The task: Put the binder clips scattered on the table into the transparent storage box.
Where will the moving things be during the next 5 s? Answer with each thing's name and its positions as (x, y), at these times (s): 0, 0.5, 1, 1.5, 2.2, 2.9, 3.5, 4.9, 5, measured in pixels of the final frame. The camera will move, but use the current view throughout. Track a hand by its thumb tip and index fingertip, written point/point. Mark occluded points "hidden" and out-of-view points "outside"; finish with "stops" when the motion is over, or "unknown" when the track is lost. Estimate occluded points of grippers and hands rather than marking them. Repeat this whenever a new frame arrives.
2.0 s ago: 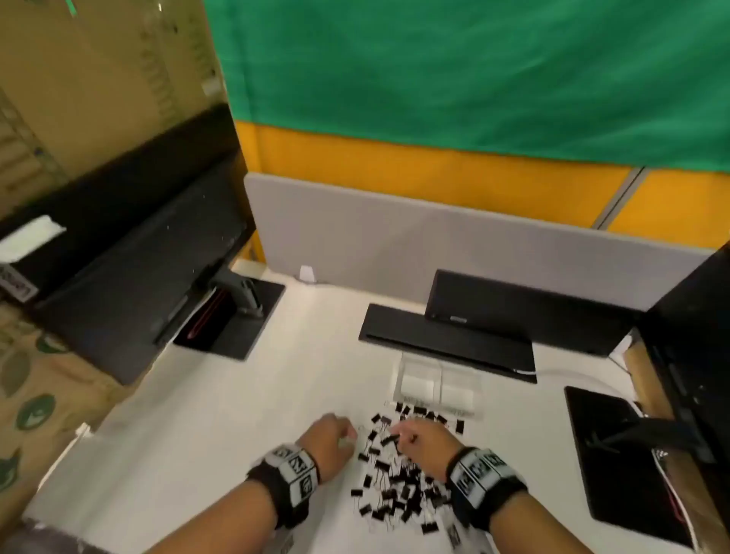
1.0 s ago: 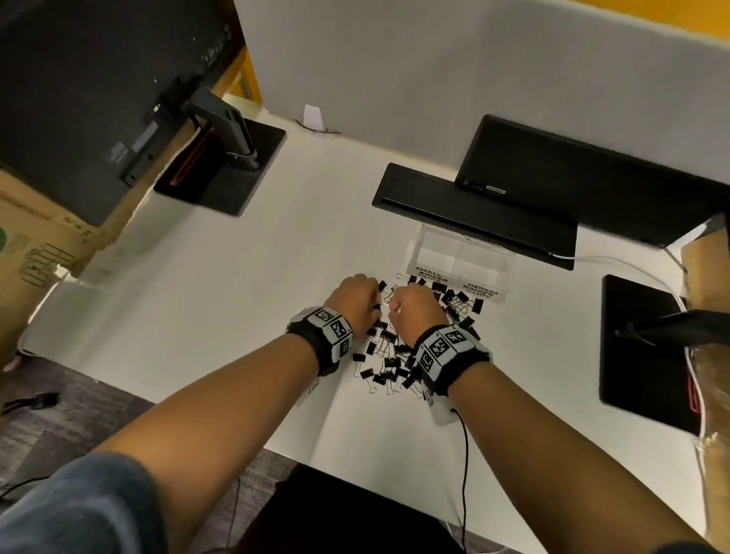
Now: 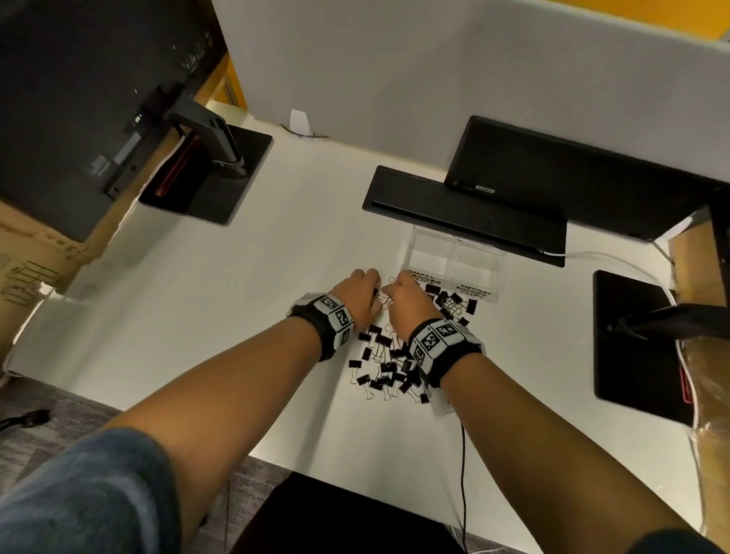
black binder clip: (376, 292) (394, 271) (413, 247) hidden hidden hidden hidden hidden hidden
black binder clip: (407, 294) (421, 277) (436, 260) (436, 260) (436, 260) (436, 260) (436, 260) hidden hidden
black binder clip: (355, 363) (355, 363) (355, 363) (355, 363) (355, 363) (355, 363) (351, 362) (412, 250) (423, 249)
left hand: (377, 298)/(377, 283) (373, 299)/(363, 295) (417, 247)/(414, 247) (423, 262)/(437, 248) (368, 359)/(372, 349) (341, 318)/(347, 329) (353, 371)/(366, 352) (410, 250)/(402, 244) (422, 250)/(414, 238)
right hand: (398, 306)/(385, 291) (402, 294)/(395, 292) (445, 248)/(444, 235) (429, 341)/(418, 339) (409, 343)/(399, 333) (415, 326)/(403, 331) (383, 380)/(381, 366) (430, 310)/(415, 298) (431, 312)/(414, 302)

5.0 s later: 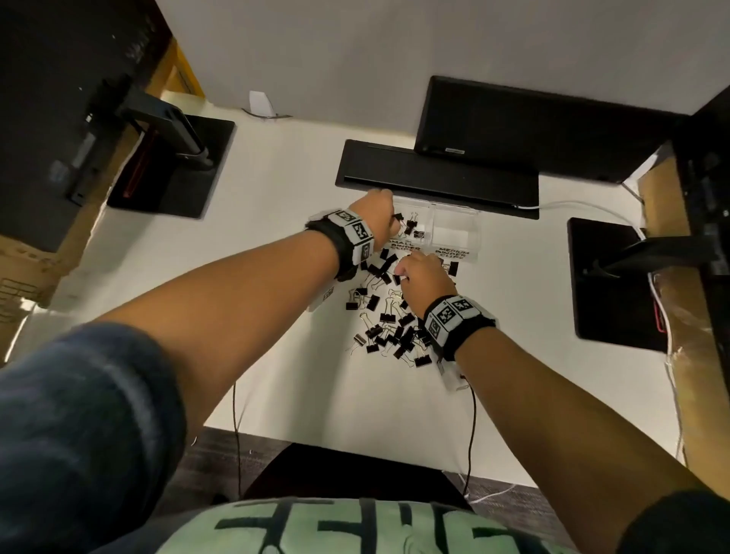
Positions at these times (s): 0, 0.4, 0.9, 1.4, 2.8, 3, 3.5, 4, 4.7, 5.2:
left hand: (396, 218)/(388, 208) (412, 224)/(412, 212) (381, 280)/(388, 270) (380, 283)/(383, 276) (344, 297)/(349, 298) (353, 305)/(349, 304) (349, 301)/(343, 301) (345, 296)/(351, 278) (360, 266)/(363, 258) (366, 271)/(352, 261)
right hand: (413, 278)/(396, 271) (415, 283)/(404, 269) (432, 255)/(418, 245) (393, 285)/(395, 274) (383, 251)/(370, 252) (369, 289)/(349, 287) (382, 296)/(374, 288) (405, 282)/(404, 274) (386, 274)/(391, 262) (405, 218)/(407, 217)

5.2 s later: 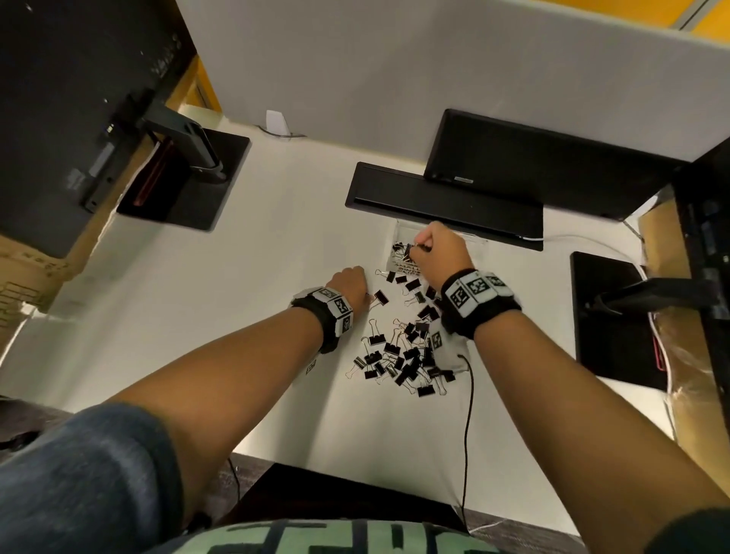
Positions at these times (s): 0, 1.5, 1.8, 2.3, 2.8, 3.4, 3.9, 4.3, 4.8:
left hand: (372, 293)/(358, 282) (391, 292)/(400, 277) (374, 308)/(392, 286) (368, 300)/(373, 287) (366, 282)/(372, 274) (397, 284)/(400, 278) (387, 296)/(381, 286) (389, 291)/(388, 292) (412, 243)/(425, 238)
right hand: (415, 244)/(417, 243) (421, 300)/(426, 299) (429, 304)/(428, 304) (384, 317)/(388, 303) (407, 298)/(403, 294) (409, 318)/(415, 317) (429, 254)/(432, 250) (434, 245)/(428, 235) (416, 333)/(411, 333)

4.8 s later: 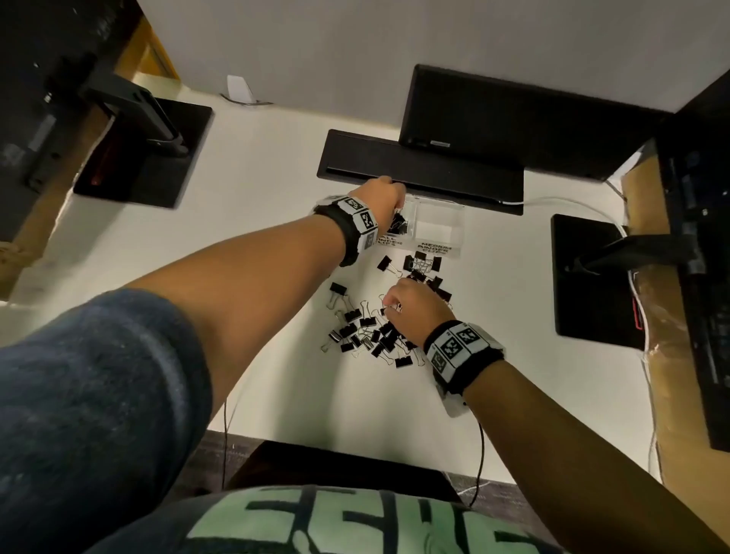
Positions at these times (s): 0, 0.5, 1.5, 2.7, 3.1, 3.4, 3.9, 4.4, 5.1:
left hand: (384, 211)/(398, 205) (369, 270)/(377, 266) (334, 324)/(343, 322) (326, 259)/(332, 264) (372, 194)/(377, 194) (385, 207)/(398, 212) (357, 296)/(367, 293) (350, 329)/(349, 330) (367, 326)/(371, 319)
right hand: (391, 304)/(387, 304) (385, 303)/(377, 292) (381, 320)/(382, 318) (403, 207)/(402, 220) (390, 266)/(380, 271) (367, 351)/(359, 337) (366, 343)/(361, 333) (391, 326)/(390, 324) (402, 329)/(414, 335)

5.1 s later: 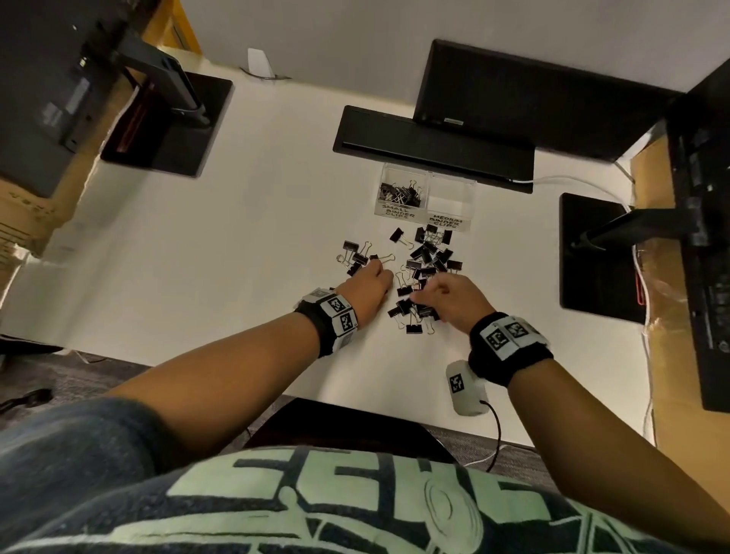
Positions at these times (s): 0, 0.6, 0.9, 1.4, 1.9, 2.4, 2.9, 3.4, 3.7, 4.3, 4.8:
black binder clip: (394, 312) (394, 304) (387, 296) (387, 281) hidden hidden hidden hidden hidden hidden hidden
left hand: (379, 292)/(383, 286) (320, 271)/(326, 265) (333, 286)/(324, 280) (341, 284)/(340, 278) (346, 278)/(351, 269) (386, 192)/(402, 185) (417, 236)/(428, 232) (388, 257)/(395, 245) (409, 275)/(414, 264) (405, 265)/(410, 263) (393, 184)/(404, 180)
right hand: (413, 293)/(425, 299) (390, 306)/(393, 298) (384, 297)/(388, 293) (388, 281)/(382, 278) (405, 184)/(402, 174) (438, 226)/(425, 230) (417, 288)/(424, 287) (448, 283)/(448, 274) (431, 283)/(424, 274) (408, 297)/(411, 291) (454, 237)/(449, 229)

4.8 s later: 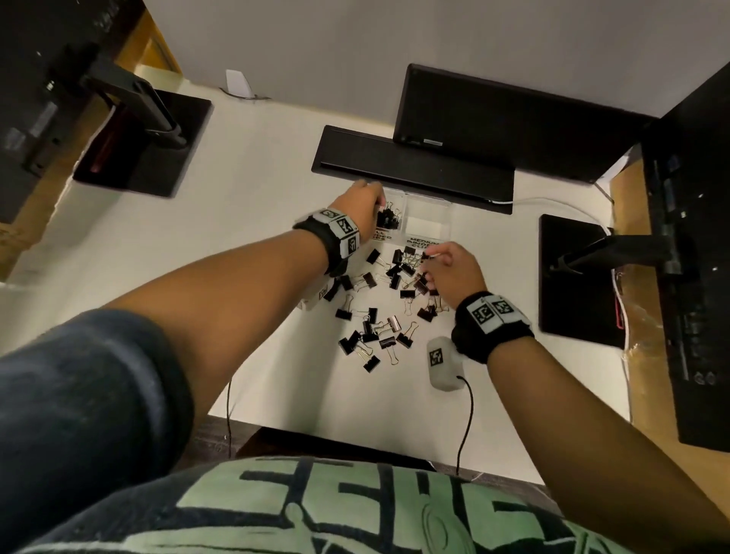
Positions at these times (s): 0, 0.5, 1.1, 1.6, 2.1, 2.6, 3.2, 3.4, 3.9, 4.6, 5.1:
black binder clip: hidden hidden (421, 281) (468, 283) hidden hidden hidden hidden hidden hidden hidden
left hand: (369, 207)/(380, 203) (368, 233)/(381, 209) (383, 292)/(389, 279) (401, 295)/(404, 280) (406, 298)/(407, 283) (407, 297)/(405, 291) (414, 301)/(414, 289) (401, 318)/(410, 300) (373, 264)/(383, 249) (398, 226)/(406, 217) (379, 278)/(392, 260)
right hand: (429, 261)/(425, 253) (407, 202)/(388, 189) (417, 284)/(414, 278) (470, 277)/(459, 266) (449, 313)/(447, 305) (434, 294)/(442, 289) (451, 273)/(446, 275) (451, 227)/(436, 223) (408, 202)/(384, 187) (430, 278)/(412, 262) (442, 274)/(425, 266)

